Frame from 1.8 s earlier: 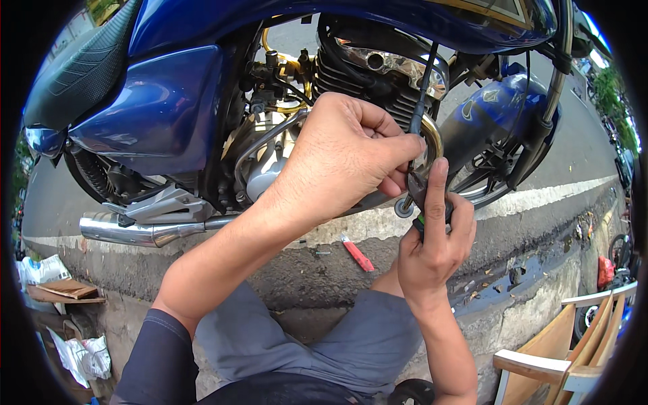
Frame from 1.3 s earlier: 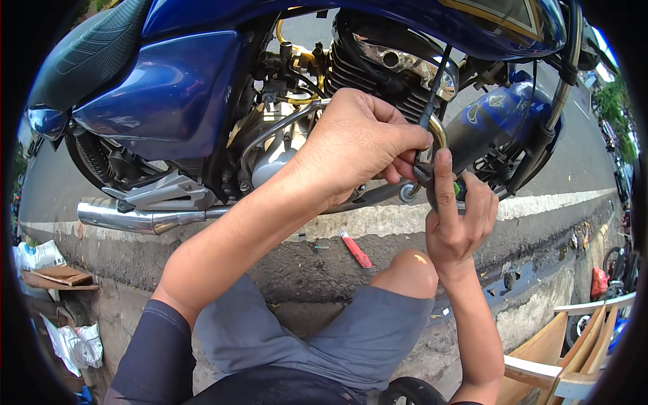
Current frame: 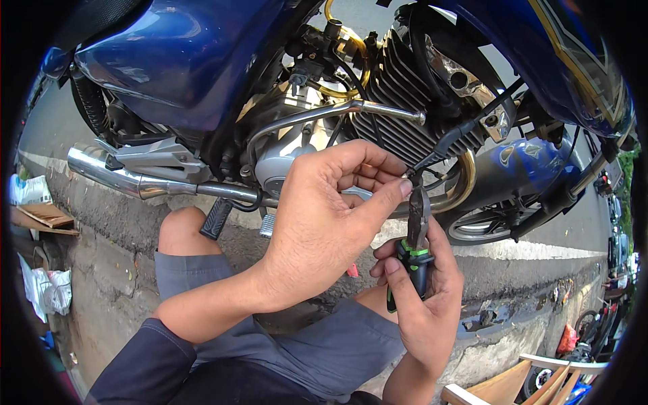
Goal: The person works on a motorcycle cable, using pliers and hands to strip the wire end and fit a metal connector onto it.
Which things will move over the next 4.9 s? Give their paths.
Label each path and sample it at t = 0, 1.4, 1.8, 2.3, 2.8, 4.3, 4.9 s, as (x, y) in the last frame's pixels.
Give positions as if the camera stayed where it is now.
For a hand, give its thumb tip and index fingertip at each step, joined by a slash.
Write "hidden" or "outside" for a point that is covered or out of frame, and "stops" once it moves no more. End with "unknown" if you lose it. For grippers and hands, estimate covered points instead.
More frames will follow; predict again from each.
pliers with green and black handles: (415, 246) (433, 240) (429, 237) (438, 235) (424, 241) (430, 235) (433, 236)
left hand: (408, 190)/(403, 172) (386, 186)/(402, 172) (387, 186)/(406, 169) (390, 186)/(408, 169) (389, 180)/(395, 164) (378, 177)/(404, 164) (383, 180)/(405, 165)
right hand: (390, 259)/(410, 209) (420, 258)/(423, 200) (413, 260)/(420, 198) (415, 245)/(424, 196) (408, 255)/(412, 193) (415, 250)/(414, 196) (403, 252)/(397, 207)

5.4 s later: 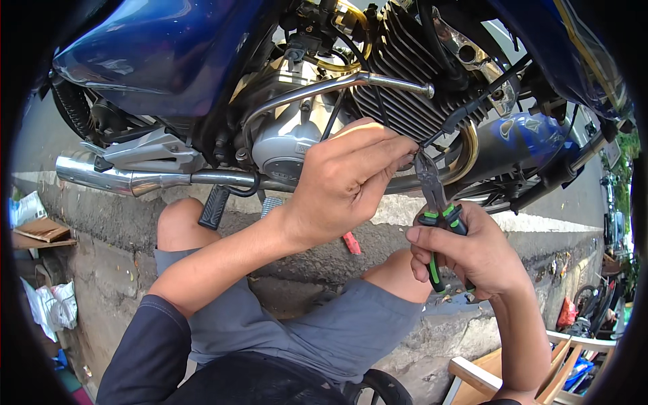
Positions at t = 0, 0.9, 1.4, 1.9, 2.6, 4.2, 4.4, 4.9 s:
pliers with green and black handles: (438, 213) (445, 212) (474, 205) (434, 228) (418, 194) (434, 186) (435, 179) (443, 180)
black cable with rubber boot and metal end fitting: (456, 119) (462, 121) (408, 55) (457, 87) (448, 82) (444, 87) (438, 83) (447, 91)
left hand: (394, 159)/(411, 144) (400, 167)/(413, 153) (338, 88)/(350, 74) (398, 132)/(406, 127) (387, 125)/(391, 113) (387, 127)/(391, 115) (385, 123)/(386, 119) (385, 129)/(390, 119)
right hand: (408, 237)/(412, 237) (419, 249)/(437, 249) (471, 230)/(483, 228) (419, 250)/(402, 200) (393, 216)/(379, 177) (411, 197)/(390, 175) (429, 208)/(391, 168) (428, 206)/(410, 168)

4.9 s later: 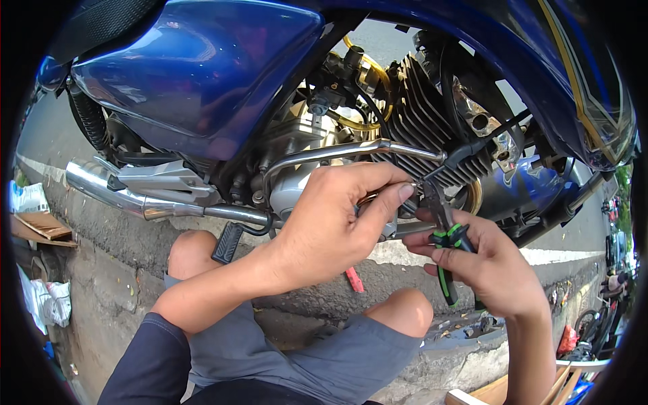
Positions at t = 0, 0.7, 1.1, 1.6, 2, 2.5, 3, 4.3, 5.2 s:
pliers with green and black handles: (449, 234) (445, 252) (447, 247) (453, 227) (455, 216) (454, 197) (466, 184) (449, 204) (452, 217)
black cable with rubber boot and metal end fitting: (460, 155) (472, 164) (478, 170) (478, 167) (475, 165) (458, 160) (453, 159) (472, 145) (481, 141)
left hand: (400, 190)/(405, 180) (415, 190)/(427, 221) (423, 207)/(428, 213) (417, 208)/(421, 195) (415, 203)/(423, 192) (414, 199)/(417, 189) (427, 188)/(423, 191) (441, 237)/(451, 207) (478, 249)/(459, 222)
right hand: (434, 259)/(419, 221) (437, 272)/(456, 199) (450, 256)/(471, 194) (464, 247)/(479, 181) (474, 237)/(478, 175) (482, 216)/(475, 183) (489, 198)/(486, 183) (435, 198)/(455, 204) (429, 183)/(432, 197)

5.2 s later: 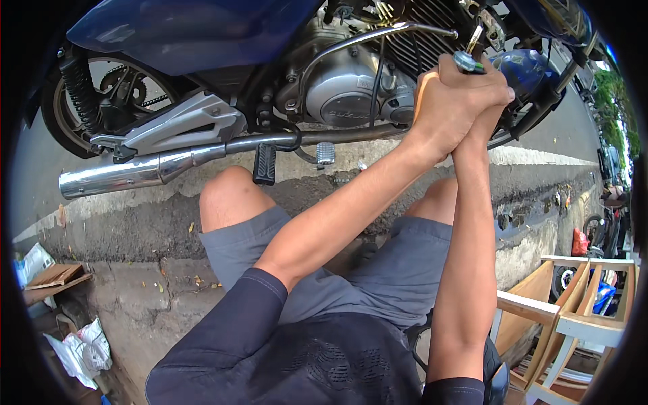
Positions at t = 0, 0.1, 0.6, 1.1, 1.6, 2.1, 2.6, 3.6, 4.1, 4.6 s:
pliers with green and black handles: (471, 87) (471, 89) (472, 97) (453, 128) (468, 93) (466, 90) (468, 89) (481, 94) (483, 92) (487, 94)
black cable with rubber boot and metal end fitting: (484, 18) (495, 29) (473, 11) (473, 11) (477, 19) (484, 21) (485, 20) (486, 24) stops
left hand: (505, 93)/(479, 87) (515, 92)/(484, 84) (472, 91)/(453, 110) (442, 48)/(430, 24) (446, 43)/(442, 43) (449, 38)/(455, 56) (451, 38)/(463, 58) (454, 57)/(451, 46) (453, 54)/(456, 37) (458, 58)/(463, 40)
right hand: (448, 59)/(451, 72) (475, 61)/(471, 61) (459, 91)/(459, 100) (441, 131)/(438, 107) (461, 104)/(450, 65) (457, 104)/(445, 62) (455, 99)/(448, 59) (473, 107)/(465, 50) (480, 108)/(472, 43) (491, 111)/(486, 45)

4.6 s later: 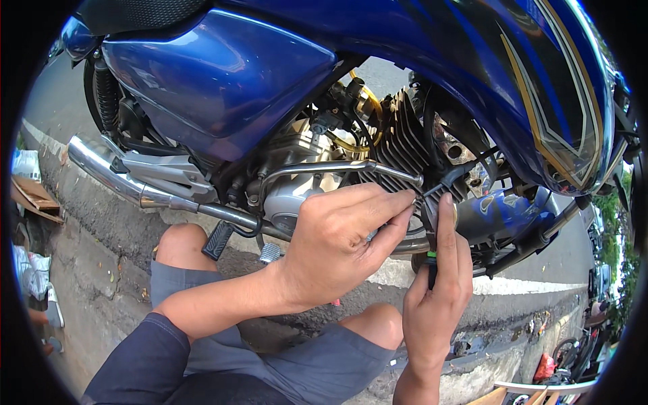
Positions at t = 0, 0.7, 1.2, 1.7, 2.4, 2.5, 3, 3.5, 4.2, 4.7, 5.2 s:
pliers with green and black handles: (432, 251) (434, 242) (443, 245) (435, 254) (426, 251) (428, 249) (428, 250) (414, 252) (411, 264) (406, 264) (406, 260)
left hand: (401, 213)/(414, 194) (400, 208)/(413, 190) (404, 210)/(408, 193) (404, 196)/(411, 190) (399, 204)/(407, 184) (397, 204)/(407, 184) (399, 206)/(411, 190) (393, 209)/(407, 188) (397, 206)/(400, 193) (400, 216)/(403, 204) (395, 216)/(401, 203)
right hand: (435, 266)/(450, 198) (441, 255)/(444, 193) (454, 268)/(448, 195) (416, 263)/(429, 215) (410, 271)/(413, 217) (412, 268)/(415, 215) (427, 268)/(437, 199) (408, 268)/(425, 203) (394, 264)/(407, 218) (389, 277)/(423, 212) (397, 278)/(426, 209)

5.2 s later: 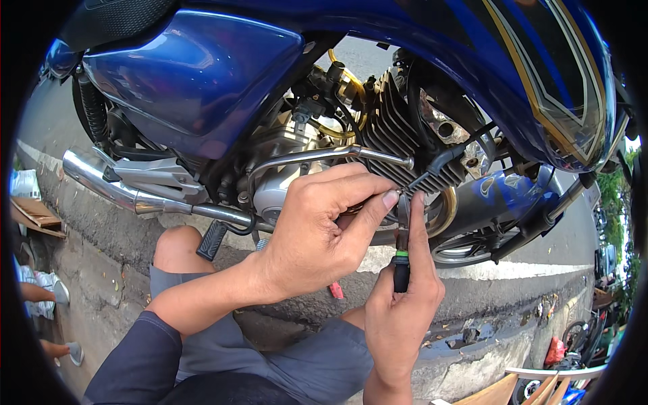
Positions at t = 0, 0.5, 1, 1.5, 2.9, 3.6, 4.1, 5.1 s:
pliers with green and black handles: (402, 250) (399, 251) (392, 251) (379, 256) (377, 253) (387, 270) stops
black cable with rubber boot and metal end fitting: (441, 161) (443, 159) (445, 159) (438, 162) (437, 168) (436, 182) (431, 185) (429, 184)
left hand: (385, 204)/(391, 189) (383, 206)/(400, 184) (382, 209)/(402, 186) (380, 207)/(394, 186) (373, 217)/(400, 194) (378, 235)/(401, 211) (377, 235)/(403, 215) (373, 240)/(403, 216)
right hand: (394, 269)/(420, 194) (384, 273)/(414, 199) (374, 258)/(409, 198) (352, 256)/(360, 224) (362, 262)/(413, 209) (375, 280)/(419, 220) (383, 283)/(422, 223) (382, 285)/(422, 229)

